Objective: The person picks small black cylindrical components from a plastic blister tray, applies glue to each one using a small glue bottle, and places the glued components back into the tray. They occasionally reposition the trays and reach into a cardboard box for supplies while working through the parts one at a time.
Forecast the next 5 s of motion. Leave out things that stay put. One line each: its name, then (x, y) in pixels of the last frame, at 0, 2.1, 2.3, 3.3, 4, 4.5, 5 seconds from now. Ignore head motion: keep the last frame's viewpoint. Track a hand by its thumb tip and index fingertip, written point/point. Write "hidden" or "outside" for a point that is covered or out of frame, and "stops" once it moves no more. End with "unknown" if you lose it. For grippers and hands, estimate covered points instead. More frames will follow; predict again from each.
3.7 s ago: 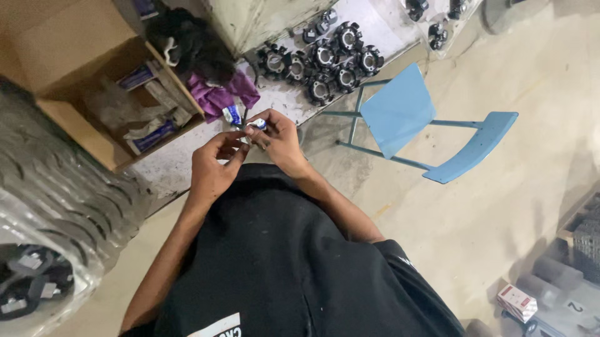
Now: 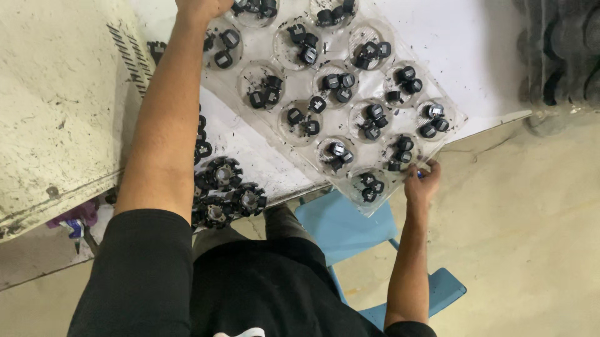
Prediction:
clear blister tray of black components: (330, 92) (403, 81) (380, 109) (373, 122) (349, 125) (323, 119) (310, 113)
crumpled white and blue glue tube: (419, 174) outside (589, 98) outside hidden hidden hidden
right hand: (413, 160)/(425, 156) (587, 115)/outside (561, 105)/(579, 93) (571, 128)/(588, 120) (468, 159)/(476, 161) (366, 126)/(370, 130) unknown

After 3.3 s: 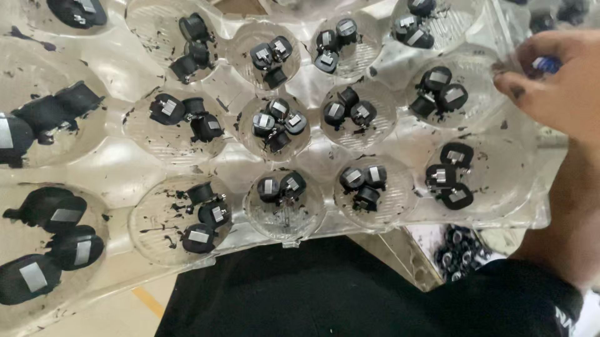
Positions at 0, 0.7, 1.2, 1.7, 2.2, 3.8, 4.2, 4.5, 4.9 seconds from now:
clear blister tray of black components: (277, 126) (248, 146) (229, 153) (218, 154) (210, 154) hidden hidden hidden (185, 177)
crumpled white and blue glue tube: (544, 66) hidden hidden hidden (179, 250) hidden hidden hidden hidden
left hand: (88, 119)/(60, 94) (14, 139)/outside (141, 197)/(133, 177) (163, 114)/(169, 109) (208, 110)/(215, 115) unknown
right hand: (503, 83)/(516, 68) (414, 154)/(422, 153) (296, 153)/(301, 155) unknown

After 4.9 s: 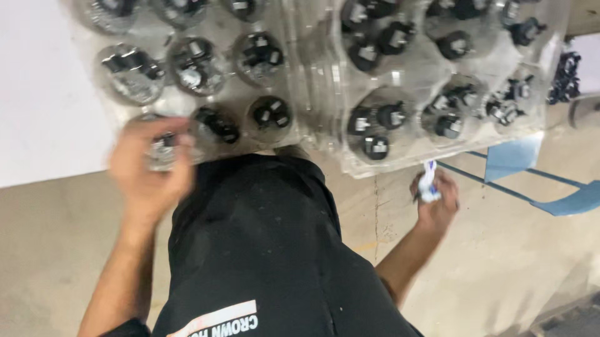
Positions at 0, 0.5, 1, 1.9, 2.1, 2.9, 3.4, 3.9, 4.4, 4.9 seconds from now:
crumpled white and blue glue tube: hidden (284, 162) (265, 116) (269, 118) (263, 145) (261, 191) (263, 191) (289, 167) (277, 184) (270, 188)
fuller white and blue glue tube: (428, 183) (205, 157) (73, 106) stops
black glue nozzle: hidden hidden (261, 135) (251, 128) (235, 138) (228, 168) (232, 167) (252, 147) (239, 160) (234, 162)
black glue nozzle: hidden (249, 179) (104, 112) stops
small black cylindrical component: hidden hidden hidden (131, 130) (123, 138) (136, 166) (147, 159) (140, 164) (151, 177) (151, 177)
left hand: (181, 133)/(176, 126) (209, 160)/(201, 140) (89, 93)/(35, 72) (189, 137)/(164, 122) (199, 139)/(165, 111) (224, 165)/(209, 125) (226, 161)/(210, 125) (215, 162)/(217, 127) (213, 172)/(242, 143) (209, 168)/(245, 148)
right hand: (445, 175)/(443, 162) (261, 164)/(258, 154) (265, 87)/(259, 86) (261, 122)/(265, 110) (246, 148)/(256, 133) (234, 201)/(257, 183) (239, 200)/(260, 183) (273, 171)/(269, 160) (253, 180)/(251, 181) (247, 183)/(244, 184)

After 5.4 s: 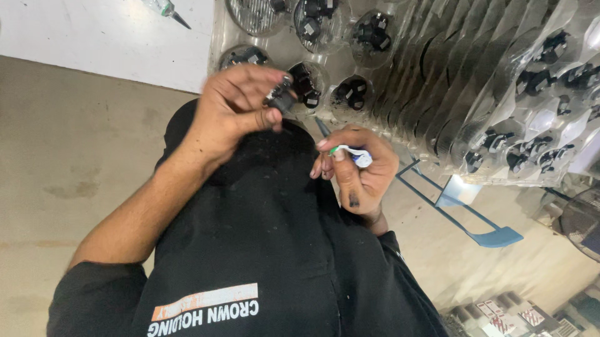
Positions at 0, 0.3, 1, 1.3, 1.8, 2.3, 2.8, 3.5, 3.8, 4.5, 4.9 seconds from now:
crumpled white and blue glue tube: (352, 154) (357, 142) (340, 122) (336, 128) (349, 171) (339, 173) (337, 176) (350, 175) (352, 171) (347, 159) (361, 127)
black glue nozzle: (322, 129) (334, 113) (315, 106) (308, 103) (313, 137) (310, 138) (311, 137) (323, 137) (325, 133) (318, 128) (335, 99)
small black cylindrical component: (281, 97) (257, 94) (252, 90) stops
small black cylindrical component: (236, 66) (236, 66) (236, 69) (226, 68) (306, 108) (304, 114) (298, 107) (306, 135) (304, 128) (297, 116) (233, 73)
left hand: (279, 110)/(283, 75) (241, 103)/(253, 82) (229, 82)/(229, 64) (242, 80)/(234, 61) (293, 122)/(301, 77) (296, 130)/(309, 88) (296, 128)/(305, 85) (301, 150)/(323, 118) (301, 144)/(324, 117) (289, 125)/(317, 111) (231, 89)/(228, 60)
right hand: (338, 145)/(327, 144) (344, 136)/(336, 126) (330, 120)/(324, 106) (326, 124)/(315, 116) (327, 166)/(319, 160) (318, 158)/(312, 161) (314, 160)/(311, 162) (329, 162)/(324, 162) (332, 158)/(325, 158) (331, 149)/(322, 149) (352, 123)/(343, 114)

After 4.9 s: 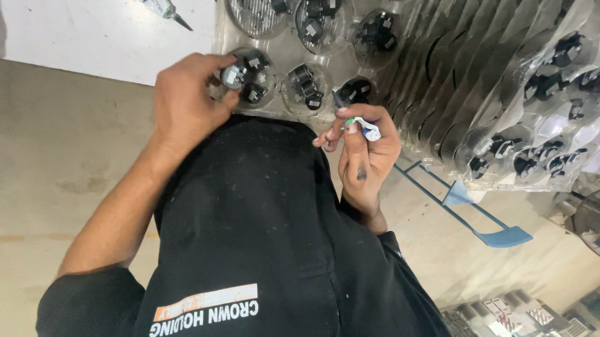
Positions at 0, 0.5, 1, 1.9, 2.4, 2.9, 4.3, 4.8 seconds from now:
crumpled white and blue glue tube: (364, 128) (339, 104) (306, 102) (312, 115) (302, 105) (335, 170) hidden hidden
black glue nozzle: (337, 100) (312, 90) (277, 93) (283, 104) (271, 87) (283, 70) hidden (64, 40)
left hand: (235, 89)/(231, 60) (262, 103)/(260, 75) (291, 102)/(289, 93) (286, 115)/(289, 100) (284, 96)/(280, 90) (296, 77)/(280, 74) unknown
right hand: (355, 125)/(345, 115) (338, 114)/(324, 83) (302, 105)/(312, 94) (302, 111)/(315, 107) (293, 102)/(308, 98) (330, 169)/(344, 173) (378, 113)/(378, 106) (319, 158)/(317, 140)

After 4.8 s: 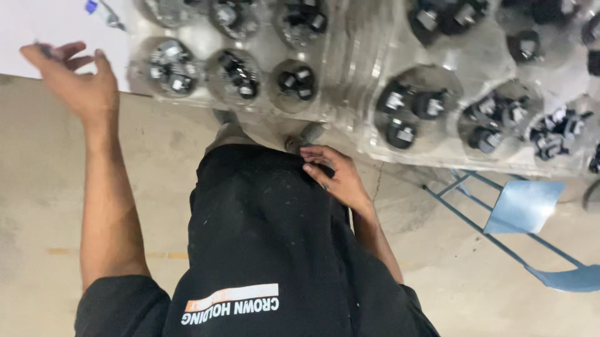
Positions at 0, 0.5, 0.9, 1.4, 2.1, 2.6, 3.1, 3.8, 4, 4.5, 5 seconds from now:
fuller white and blue glue tube: (101, 11) (121, 13) (209, 92) (273, 179) (349, 168) (336, 185) (345, 191) (365, 203) (345, 206) (280, 161) (197, 116)
black glue nozzle: (45, 51) (112, 73) (166, 91) (234, 110) (269, 119) (309, 145) (306, 152) (301, 164) (299, 170) (253, 137) (188, 94)
black glue nozzle: (121, 27) (135, 20) (182, 72) (256, 155) hidden hidden hidden hidden hidden hidden hidden
left hand: (99, 38)/(33, 11) (145, 30)/outside (233, 98)/(181, 93) (272, 161)/(240, 134) (308, 159)/(278, 131) (311, 173)/(311, 151) (276, 120)/(274, 127) (304, 174)/(305, 164) (300, 179)/(304, 169) (263, 148)/(260, 136) (197, 103)/(195, 80)
right hand: (304, 164)/(302, 145) (223, 127)/(219, 107) (242, 117)/(240, 88) (287, 166)/(273, 167) (342, 168)/(340, 160) (310, 162)/(313, 168) (398, 142)/(390, 145) (349, 198)/(344, 187) (322, 205)/(331, 194) (268, 157)/(288, 154) (214, 119)/(216, 120)

